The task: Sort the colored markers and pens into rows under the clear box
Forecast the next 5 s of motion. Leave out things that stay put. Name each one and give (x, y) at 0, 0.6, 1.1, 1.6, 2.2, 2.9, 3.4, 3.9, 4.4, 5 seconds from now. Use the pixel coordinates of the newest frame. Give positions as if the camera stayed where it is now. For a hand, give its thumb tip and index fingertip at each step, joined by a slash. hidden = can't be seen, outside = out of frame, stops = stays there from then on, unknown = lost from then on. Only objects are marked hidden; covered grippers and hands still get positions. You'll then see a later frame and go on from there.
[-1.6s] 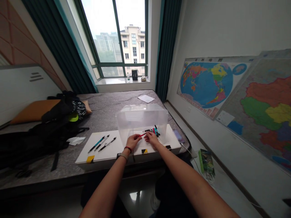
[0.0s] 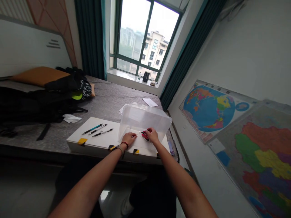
left hand: (137, 136)/(137, 136) (137, 136)/(137, 137) (136, 135)/(136, 136) (137, 134)/(136, 136) (138, 134)/(136, 134) (137, 129)/(137, 129) (139, 133)/(137, 132) (140, 134)/(138, 134) (139, 136)/(137, 137) (111, 131)/(109, 130)
right hand: (146, 131)/(147, 130) (148, 135)/(147, 135) (140, 139)/(139, 139) (136, 141)/(136, 140) stops

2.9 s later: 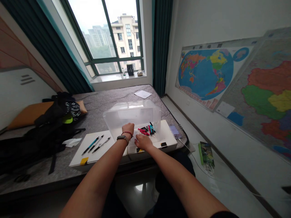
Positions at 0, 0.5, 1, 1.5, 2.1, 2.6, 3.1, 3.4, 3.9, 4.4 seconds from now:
white pen with black grip: (101, 145) (101, 145) (101, 145) (101, 145) (105, 141) (119, 148) (132, 133) (130, 135) (131, 136) (132, 136)
left hand: (132, 128)/(133, 128) (136, 131)/(135, 131) (138, 131)/(136, 132) (133, 136)/(132, 137) (108, 140)/(107, 140) (121, 149)/(122, 145) (136, 135)/(138, 132) stops
right hand: (136, 140)/(137, 139) (136, 140)/(137, 139) (136, 140)/(136, 138) (136, 140)/(137, 139) (136, 140)/(137, 139) (136, 138)/(137, 140) (142, 131)/(140, 134) stops

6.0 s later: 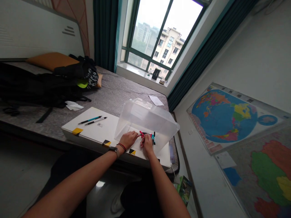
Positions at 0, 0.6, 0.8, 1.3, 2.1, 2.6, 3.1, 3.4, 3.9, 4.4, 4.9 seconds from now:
left hand: (139, 136)/(137, 137) (137, 136)/(139, 134) (136, 136)/(139, 133) (137, 137)/(142, 135) (140, 138)/(141, 130) (137, 135)/(138, 134) (139, 138)/(140, 135) stops
right hand: (146, 134)/(144, 138) (146, 129)/(146, 133) (150, 128)/(148, 133) (145, 134)/(142, 138) (143, 136)/(142, 137) (145, 134)/(141, 140) (144, 135)/(141, 139) (144, 134)/(141, 140) stops

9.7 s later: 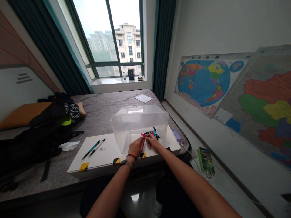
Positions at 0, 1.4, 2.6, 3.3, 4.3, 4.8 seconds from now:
right hand: (145, 136)/(146, 138) (149, 133)/(150, 136) (146, 135)/(147, 138) (147, 135)/(148, 138) (147, 136)/(150, 131) (146, 137)/(146, 138)

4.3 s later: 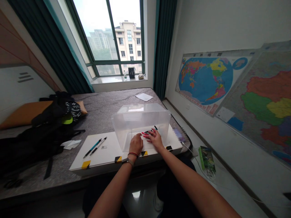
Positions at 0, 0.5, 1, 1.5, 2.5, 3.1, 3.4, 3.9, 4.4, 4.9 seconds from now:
white pen with black grip: (142, 134) hidden hidden hidden (140, 133) (145, 135) (146, 133) (145, 134) (145, 136) (148, 126)
right hand: (149, 135)/(151, 130) (147, 135)/(147, 136) (149, 126)/(150, 125) (147, 138)/(144, 138) (144, 135)/(145, 135) (145, 133)/(146, 135) (148, 131)/(148, 132) (146, 133)/(147, 133) (144, 136)/(144, 137) (148, 129)/(147, 128)

